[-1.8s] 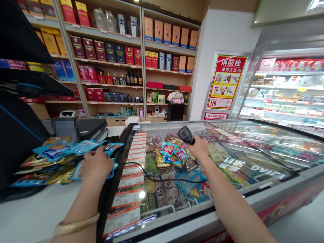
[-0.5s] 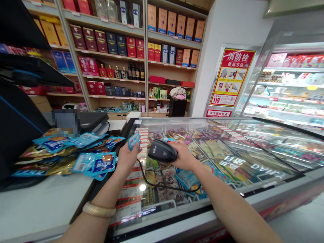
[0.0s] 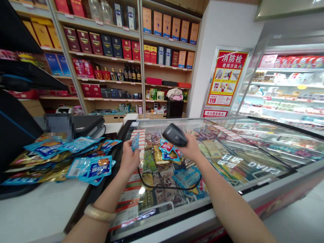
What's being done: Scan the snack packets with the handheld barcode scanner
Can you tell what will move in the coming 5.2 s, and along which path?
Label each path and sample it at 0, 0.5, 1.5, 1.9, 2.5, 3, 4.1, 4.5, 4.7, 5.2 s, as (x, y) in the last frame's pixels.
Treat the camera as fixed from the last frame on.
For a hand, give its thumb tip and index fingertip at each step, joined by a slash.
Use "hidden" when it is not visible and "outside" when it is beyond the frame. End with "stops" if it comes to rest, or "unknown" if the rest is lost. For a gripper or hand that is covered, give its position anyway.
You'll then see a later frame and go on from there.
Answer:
black handheld barcode scanner: (175, 135) (193, 130) (188, 131) (186, 131) (174, 139) (170, 144) (192, 129) (196, 130) (195, 131) (193, 131)
blue snack packet: (135, 142) (158, 148) (160, 155) (160, 155) (160, 155) (160, 155) hidden hidden hidden hidden
blue snack packet: (99, 167) (99, 167) (98, 165) (104, 157) (126, 143) (130, 146) (159, 148) (167, 148) (167, 149) (161, 153)
left hand: (138, 148)/(137, 142) (157, 158)/(162, 149) (116, 161)/(104, 149) (116, 158)/(104, 143) (126, 145)/(123, 132) (131, 147)/(128, 132) (163, 154)/(158, 138) (166, 159)/(166, 140) (166, 157)/(164, 139) (124, 163)/(115, 149)
right hand: (175, 145)/(176, 143) (192, 137)/(195, 135) (187, 138)/(191, 136) (186, 138)/(189, 136) (172, 150)/(169, 141) (169, 157)/(164, 140) (190, 137)/(192, 134) (194, 137)/(198, 135) stops

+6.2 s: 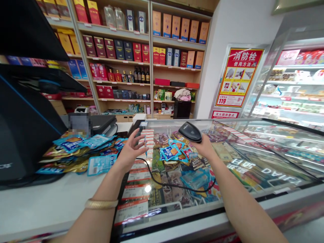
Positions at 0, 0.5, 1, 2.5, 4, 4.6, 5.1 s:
black handheld barcode scanner: (190, 132) (182, 142) (179, 143) (197, 131) (178, 141) (171, 148) (171, 148)
blue snack packet: (138, 138) (147, 141) (148, 141) (170, 154) stops
blue snack packet: (101, 165) (101, 165) (101, 165) (94, 165) (141, 143) (149, 144) (149, 145)
left hand: (149, 149)/(139, 130) (149, 148)/(142, 129) (148, 147)/(142, 129) (120, 154)/(118, 150) (133, 138)/(130, 139) (142, 140)/(138, 141) (142, 140)/(139, 141)
right hand: (188, 142)/(187, 137) (181, 154)/(175, 144) (180, 156)/(174, 145) (197, 140)/(196, 139) (181, 152)/(178, 147) (176, 157)/(174, 153) (176, 158)/(172, 152)

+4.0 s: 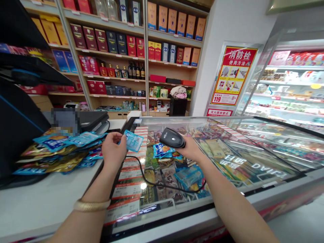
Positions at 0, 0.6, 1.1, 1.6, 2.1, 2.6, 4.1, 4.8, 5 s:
black handheld barcode scanner: (172, 138) (165, 146) (165, 146) (165, 146) (186, 131) (192, 130) (180, 135) (167, 149) (167, 149)
blue snack packet: (133, 141) (141, 142) (142, 142) (141, 143) (149, 142) (164, 140) (168, 142) hidden hidden
blue snack packet: (85, 139) (85, 139) (85, 139) (85, 139) (85, 139) (85, 139) (135, 140) (140, 146) (141, 146)
left hand: (125, 136)/(121, 137) (134, 138)/(130, 139) (135, 138)/(131, 139) (135, 138)/(131, 139) (141, 139)/(137, 140) (159, 144)/(160, 141) (134, 147)/(134, 132) (136, 153)/(140, 137) (136, 153)/(140, 136)
right hand: (174, 149)/(172, 144) (169, 155)/(168, 151) (169, 155)/(166, 149) (169, 155)/(167, 150) (186, 139)/(188, 136) (191, 137)/(195, 135) (181, 143)/(182, 140) (172, 156)/(169, 151) (172, 156)/(169, 151)

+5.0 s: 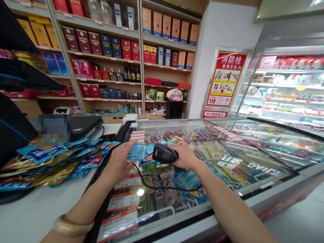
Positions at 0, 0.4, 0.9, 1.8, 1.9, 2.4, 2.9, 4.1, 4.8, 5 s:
black handheld barcode scanner: (165, 154) (167, 150) (190, 133) (184, 136) (184, 136) (181, 136) (171, 142) (163, 149) (195, 130) (193, 132)
blue snack packet: (138, 152) (138, 152) (163, 146) (166, 148) (166, 148) (166, 148) hidden hidden hidden hidden
blue snack packet: (109, 146) (109, 146) (109, 146) (109, 145) (110, 144) (121, 135) (129, 138) (135, 140) (165, 145) (167, 147)
left hand: (133, 159)/(137, 142) (135, 159)/(136, 141) (164, 153)/(160, 140) (122, 148)/(122, 149) (122, 149)/(121, 148) (124, 141)/(122, 136) (136, 144)/(131, 142) (139, 146)/(135, 144) (157, 150)/(162, 146) (160, 152)/(164, 146)
right hand: (170, 161)/(167, 156) (171, 158)/(169, 154) (189, 141)/(192, 139) (184, 144)/(188, 139) (184, 144)/(187, 139) (182, 144)/(184, 140) (171, 152)/(169, 148) (167, 159)/(163, 154) (194, 138)/(197, 136) (192, 139)/(196, 136)

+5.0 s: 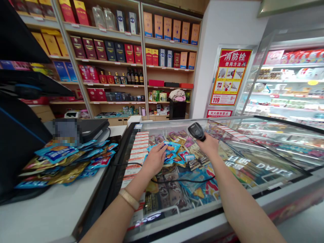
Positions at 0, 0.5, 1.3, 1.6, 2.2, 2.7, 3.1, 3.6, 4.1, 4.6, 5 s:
black handheld barcode scanner: (196, 132) (193, 132) (179, 139) (177, 141) (169, 152) (166, 156) (166, 156) (192, 133) (190, 134) (188, 135) (184, 138)
blue snack packet: (58, 153) (58, 153) (56, 146) (100, 139) (137, 151) (141, 154) (142, 154) (161, 146) (164, 148) stops
gold snack packet: hidden hidden hidden (63, 153) (63, 153) (63, 153) (63, 153) (63, 153) (63, 153) (67, 147) (59, 151)
left hand: (164, 153)/(168, 147) (113, 138)/(110, 132) (79, 145)/(67, 141) (94, 142)/(102, 134) (130, 146)/(132, 157) (134, 149)/(137, 158) (135, 149)/(137, 158) (159, 150)/(161, 143) (164, 149)/(160, 139) (79, 146)/(70, 142) (63, 156)/(50, 155)
right hand: (196, 139)/(200, 136) (193, 140)/(196, 137) (182, 148)/(180, 143) (179, 149)/(179, 147) (175, 159)/(173, 154) (171, 164)/(167, 156) (171, 163)/(168, 156) (192, 141)/(195, 138) (190, 142)/(193, 139) (188, 143)/(191, 139) (185, 145)/(188, 142)

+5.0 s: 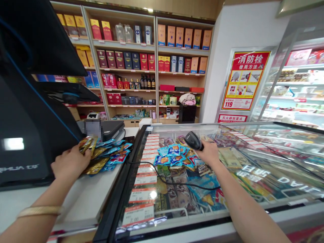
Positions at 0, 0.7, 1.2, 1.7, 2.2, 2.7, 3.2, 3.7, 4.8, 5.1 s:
black handheld barcode scanner: (194, 141) (190, 141) (180, 150) (180, 150) (180, 150) (201, 136) (200, 137) (201, 136) (194, 139) (194, 138)
gold snack packet: (88, 146) (141, 138) (159, 145) (160, 146) (159, 146) (165, 148) (171, 144) (166, 147) stops
gold snack packet: (87, 150) (87, 150) (87, 150) (87, 150) (87, 150) (87, 150) (87, 150) (87, 150) (140, 138) (153, 135)
left hand: (91, 151)/(81, 149) (137, 141)/(141, 139) (155, 151)/(157, 151) (157, 152)/(158, 151) (157, 152)/(159, 150) (163, 152)/(165, 147) (165, 150)/(171, 145) (129, 142)/(128, 134) unknown
right hand: (195, 148)/(197, 146) (192, 150)/(192, 146) (183, 159)/(184, 156) (183, 159)/(184, 157) (183, 159)/(183, 157) (201, 143)/(204, 141) (200, 145)/(202, 142) (201, 144)/(204, 142) (195, 147)/(197, 144) (194, 146)/(196, 143)

